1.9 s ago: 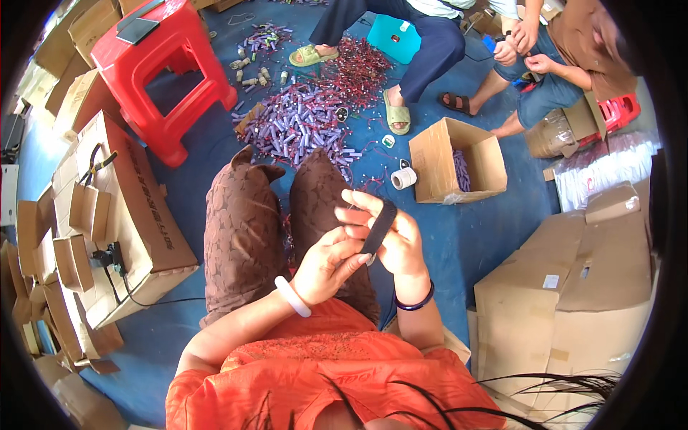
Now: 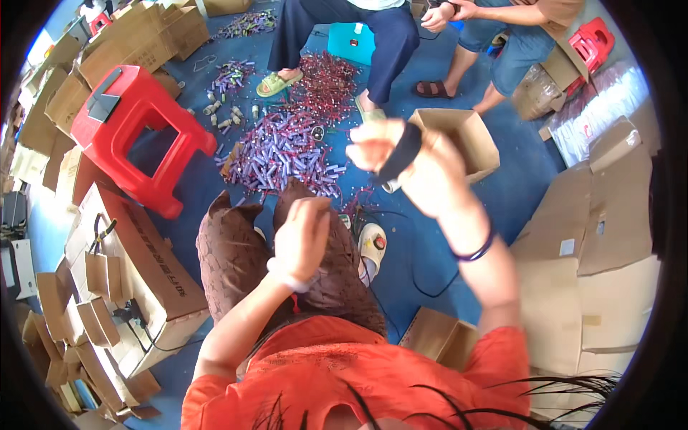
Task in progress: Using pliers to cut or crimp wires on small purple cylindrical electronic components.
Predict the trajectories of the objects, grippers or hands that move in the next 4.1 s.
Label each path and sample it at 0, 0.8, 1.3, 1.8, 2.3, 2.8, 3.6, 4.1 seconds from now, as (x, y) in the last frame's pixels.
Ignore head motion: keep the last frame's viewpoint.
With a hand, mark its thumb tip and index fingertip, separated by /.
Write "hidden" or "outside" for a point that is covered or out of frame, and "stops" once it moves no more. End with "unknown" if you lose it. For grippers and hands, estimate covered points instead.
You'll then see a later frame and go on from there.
left hand: (332, 226)/(339, 210) (346, 251)/(347, 250) (352, 252)/(351, 251) (355, 248)/(353, 246) (357, 250)/(355, 249) (345, 252)/(347, 242) (358, 307)/(366, 297) (358, 303)/(362, 289)
right hand: (396, 123)/(360, 121) (348, 221)/(334, 207) (339, 228)/(332, 199) (312, 207)/(306, 169) (311, 229)/(309, 221) (309, 213)/(311, 212) (302, 263)/(308, 256) (304, 263)/(306, 258)

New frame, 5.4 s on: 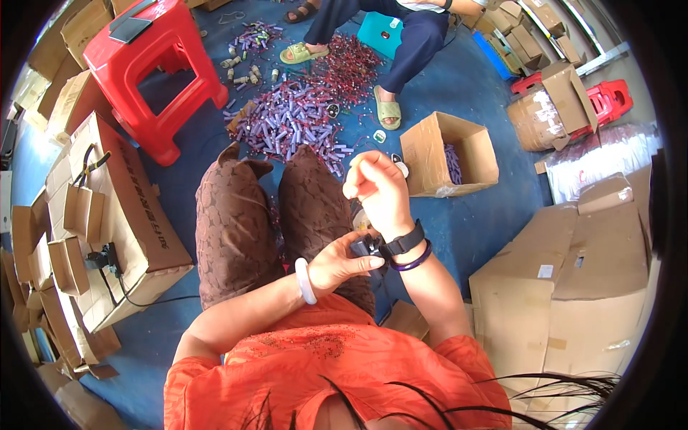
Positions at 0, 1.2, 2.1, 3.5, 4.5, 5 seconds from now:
left hand: (379, 261)/(379, 235) (124, 280)/(117, 279) (181, 285)/(164, 263) (162, 280)/(169, 266) (151, 292)/(155, 260) (135, 320)/(120, 281)
right hand: (362, 164)/(352, 165) (321, 237)/(316, 234) (173, 272)/(164, 243) (210, 267)/(238, 262) (193, 284)/(175, 263) (162, 291)/(151, 278)

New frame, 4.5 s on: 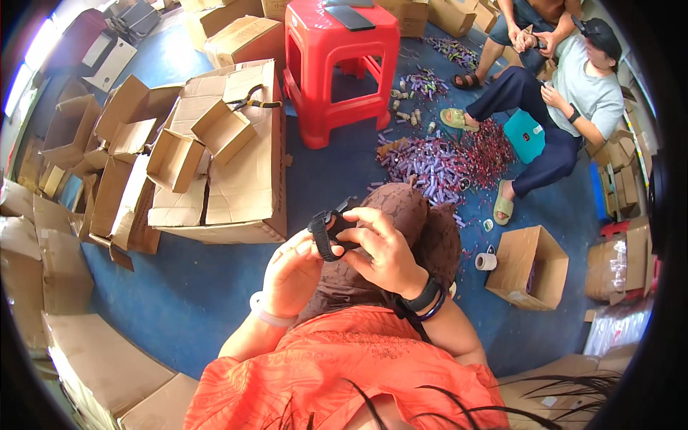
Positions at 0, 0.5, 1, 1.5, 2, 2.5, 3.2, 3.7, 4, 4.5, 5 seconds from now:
left hand: (304, 242)/(324, 220) (284, 256)/(302, 217) (329, 237)/(351, 216) (302, 312)/(350, 166) (427, 262)/(443, 95) (418, 154)/(431, 146) (399, 202)/(404, 197) (330, 193)/(337, 189) (246, 257)/(246, 249) (417, 120)/(420, 119) (447, 223)/(451, 223)
right hand: (339, 258)/(343, 233) (329, 248)/(331, 233) (325, 282)/(337, 269) (309, 298)/(312, 281) (342, 272)/(345, 257) (349, 244)/(348, 224) (360, 230)/(375, 208) (478, 243)/(481, 233) (496, 333)/(497, 333) (486, 232)/(487, 232) (462, 231)/(461, 226)

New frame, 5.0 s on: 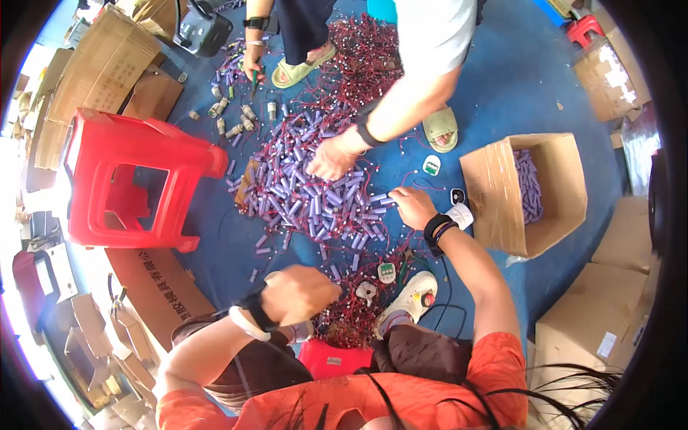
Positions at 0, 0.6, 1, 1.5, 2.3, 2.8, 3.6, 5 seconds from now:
green-handled pliers: (405, 264) (405, 264) (405, 264) (405, 264) (405, 264) (423, 283) hidden (341, 318)
purple cylindrical component with wires: (384, 201) (384, 211) (343, 251) (282, 208) (269, 200) (242, 218) (142, 290) hidden
left hand: (324, 298)/(332, 290) (305, 251)/(309, 241) (348, 263)/(352, 234) (280, 217)/(283, 202) (268, 209)/(275, 193) (247, 207)/(246, 189) (169, 304)/(166, 277) (379, 407)/(369, 402)
right hand: (400, 204)/(395, 198) (394, 221)/(396, 214) (352, 255)/(351, 250) (424, 256)/(433, 249) (416, 261)/(426, 253) (448, 259)/(452, 256) unknown

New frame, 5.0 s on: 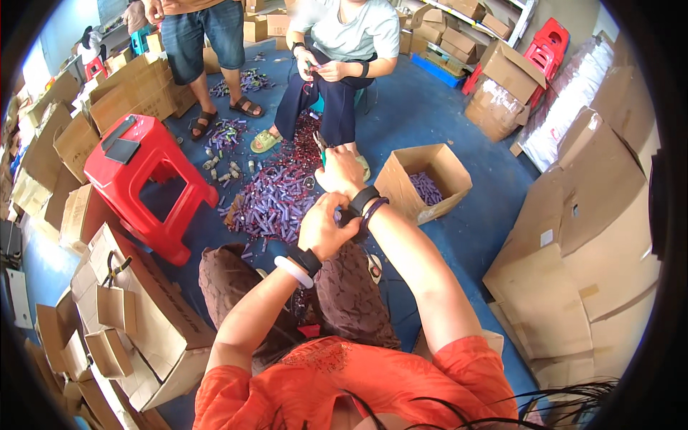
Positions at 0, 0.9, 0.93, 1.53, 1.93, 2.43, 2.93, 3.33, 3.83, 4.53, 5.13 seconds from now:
green-handled pliers: (323, 152) (310, 165) (316, 166) (317, 156) (309, 170) (309, 171) (310, 167) (310, 164) (311, 159) (269, 181) (288, 166)
purple cylindrical component with wires: hidden (319, 241) (317, 251) (330, 232) (333, 239) (317, 222) (329, 219) (328, 233) (326, 251) hidden hidden
left hand: (352, 221)/(345, 206) (347, 245)/(346, 236) (345, 255)/(344, 247) (351, 223)/(340, 221) (358, 244)/(347, 238) (350, 219)/(342, 221) (349, 218)/(342, 213) (363, 253)/(359, 239) (345, 239)/(344, 232) (355, 303)/(370, 255) (333, 255)/(326, 229)
right hand: (320, 169)/(328, 158) (305, 187)/(305, 181) (306, 183)/(304, 180) (298, 169)/(299, 162) (304, 187)/(312, 173) (310, 190)/(317, 179) (315, 193)/(318, 182) (323, 200)/(325, 189) (311, 148)/(304, 147) (273, 230)/(245, 208) (297, 165)/(280, 164)

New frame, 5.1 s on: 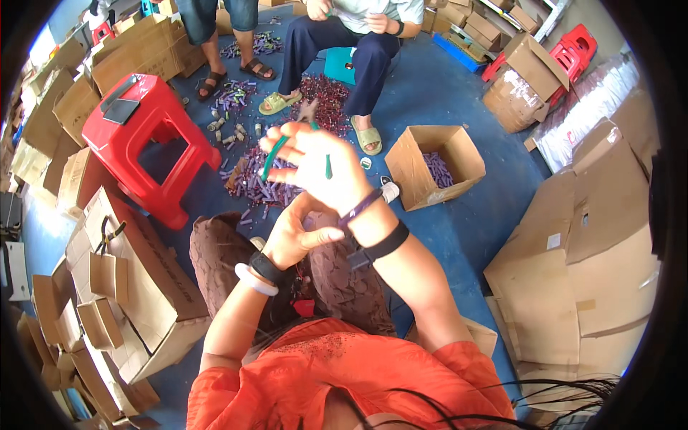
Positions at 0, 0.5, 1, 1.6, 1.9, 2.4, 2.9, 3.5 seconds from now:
green-handled pliers: (300, 131) (319, 153) (308, 169) (329, 163) (326, 172) (334, 134) (352, 153) (392, 192)
left hand: (341, 234)/(335, 205) (349, 238)/(342, 245) (369, 239)/(361, 254) (368, 239)/(371, 224) (373, 253)/(406, 237) (348, 217)/(363, 223) (367, 252)/(370, 242) (392, 290)/(389, 284)
right hand: (310, 131)/(290, 128) (306, 163)/(304, 164) (322, 184)/(322, 175) (327, 149)/(319, 152) (323, 163)/(316, 167) (354, 122)/(337, 123) (333, 156)/(335, 149) (396, 182)/(390, 177)

